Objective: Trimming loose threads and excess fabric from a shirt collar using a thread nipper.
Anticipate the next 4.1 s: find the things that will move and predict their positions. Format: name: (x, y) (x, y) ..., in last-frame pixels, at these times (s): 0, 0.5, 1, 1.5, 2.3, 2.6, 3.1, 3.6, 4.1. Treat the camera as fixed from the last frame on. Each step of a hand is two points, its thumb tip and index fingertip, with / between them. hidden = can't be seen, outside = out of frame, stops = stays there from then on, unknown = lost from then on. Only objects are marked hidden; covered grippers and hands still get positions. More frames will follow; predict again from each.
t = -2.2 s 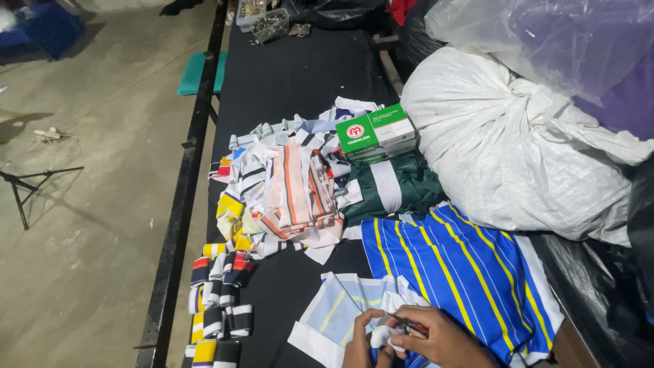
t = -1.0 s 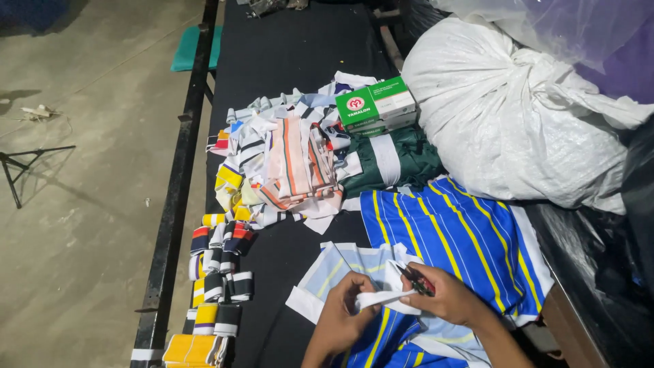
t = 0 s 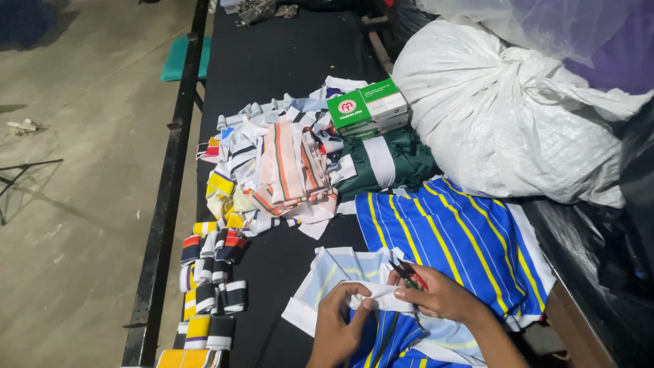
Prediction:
thread nipper with red and green handle: (409, 276) (415, 275) (420, 268) (415, 286) (415, 299) (412, 296) stops
left hand: (370, 298)/(372, 296) (358, 303)/(379, 306) (375, 300)/(378, 302) (370, 298)/(369, 291) (368, 300)/(360, 292) (358, 298)/(372, 300) (360, 304)/(366, 291) (364, 305)/(357, 280) (353, 290)/(365, 290)
right hand: (393, 293)/(388, 287) (398, 291)/(397, 289) (405, 274)/(403, 277) (402, 289)/(393, 293) (403, 304)/(393, 300) (402, 300)/(391, 300) (396, 309)/(389, 302) stops

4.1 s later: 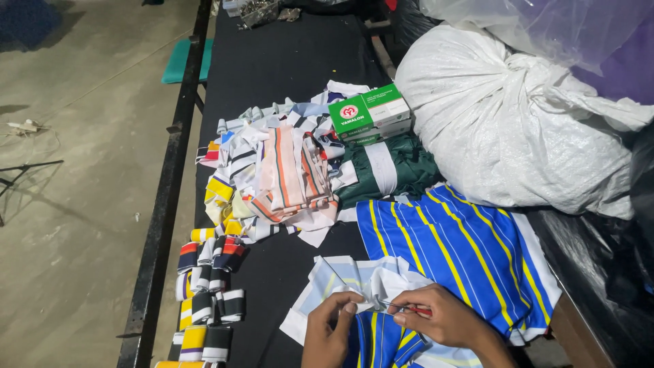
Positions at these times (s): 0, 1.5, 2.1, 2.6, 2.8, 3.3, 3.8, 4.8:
blue yellow-striped shirt with white collar: (382, 325) (382, 325) (384, 325) (385, 330) (386, 333) (390, 334) stops
left hand: (351, 301)/(365, 301) (350, 301)/(351, 300) (369, 310)/(367, 294) (373, 321)/(376, 299) (375, 324)/(378, 301) (382, 330)/(385, 303) stops
right hand: (395, 316)/(387, 316) (393, 311)/(396, 319) (400, 302)/(392, 321) (402, 318)/(391, 317) (400, 321)/(389, 318) (394, 325)/(391, 331) (395, 328)/(387, 327) (393, 327)/(394, 332)

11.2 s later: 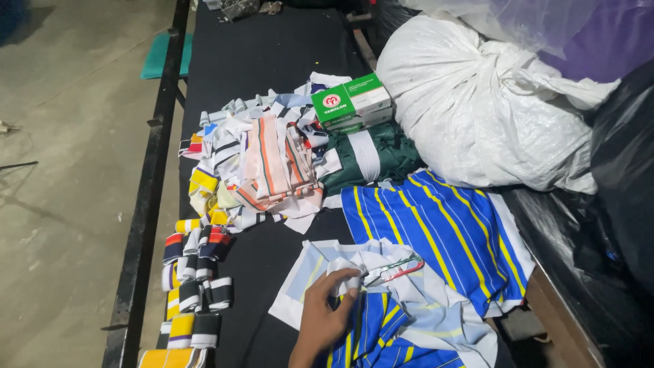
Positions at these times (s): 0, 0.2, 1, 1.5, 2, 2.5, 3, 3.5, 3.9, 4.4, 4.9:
thread nipper with red and green handle: (393, 271) (393, 271) (419, 239) (407, 268) (429, 266) (438, 261) (430, 257) (429, 258) (427, 256) (429, 259) (406, 249)
blue yellow-striped shirt with white collar: (386, 312) (386, 313) (377, 305) (372, 307) (375, 306) (378, 308) (379, 307) (378, 307) (374, 302) stops
left hand: (356, 284)/(361, 274) (354, 288)/(360, 272) (330, 281)/(315, 244) (336, 283)/(338, 279) (305, 274)/(308, 282) (328, 276)/(317, 296) (323, 289)/(345, 287) (326, 294)/(347, 297) (337, 298)/(349, 290) (343, 297)/(357, 296) (354, 298)/(360, 295)

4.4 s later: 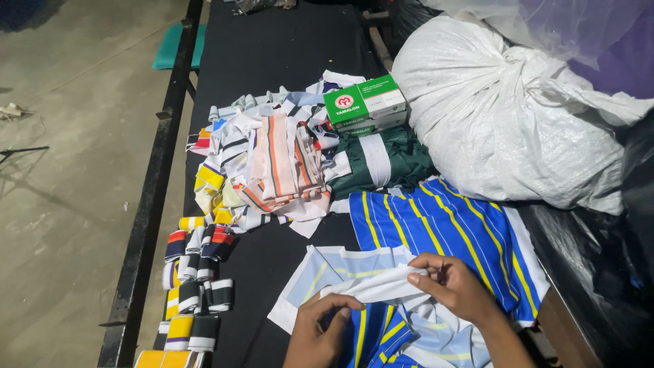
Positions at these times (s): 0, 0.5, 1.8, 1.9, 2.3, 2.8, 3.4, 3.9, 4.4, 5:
thread nipper with red and green handle: (439, 274) (415, 262) (391, 292) (391, 294) (397, 292) (397, 295) (398, 298) (395, 298) stops
left hand: (347, 308)/(362, 308) (359, 310)/(365, 306) (362, 301)/(359, 290) (362, 302)/(359, 288) (359, 301)/(357, 281) (353, 300)/(354, 280) (354, 305)/(361, 305) (343, 311)/(353, 326) (362, 314)/(362, 310) (367, 318)/(368, 313)
right hand: (410, 278)/(406, 282) (393, 259)/(390, 260) (377, 300)/(367, 286) (382, 303)/(370, 291) (389, 298)/(375, 291) (390, 299)/(377, 296) (388, 303)/(375, 302) (388, 303)/(376, 301) (386, 307)/(376, 305) (385, 309)/(375, 305)

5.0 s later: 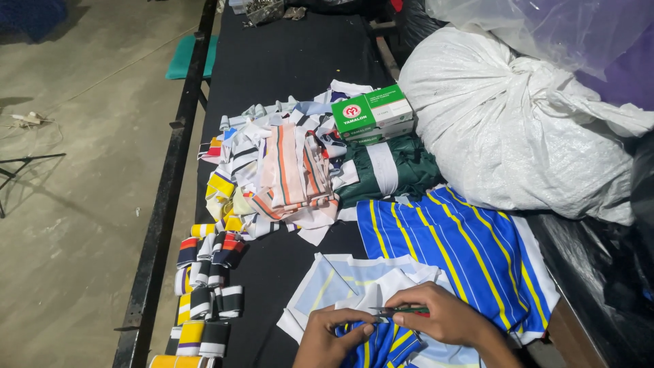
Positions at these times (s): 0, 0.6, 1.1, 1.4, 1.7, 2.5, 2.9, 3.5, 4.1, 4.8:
left hand: (375, 326)/(376, 321) (367, 311)/(368, 303) (366, 312)/(365, 298) (362, 308)/(361, 288) (363, 312)/(360, 281) (360, 326)/(350, 328) (341, 314)/(358, 320) (347, 322)/(354, 307) (357, 315)/(358, 315) (365, 316)/(370, 313)

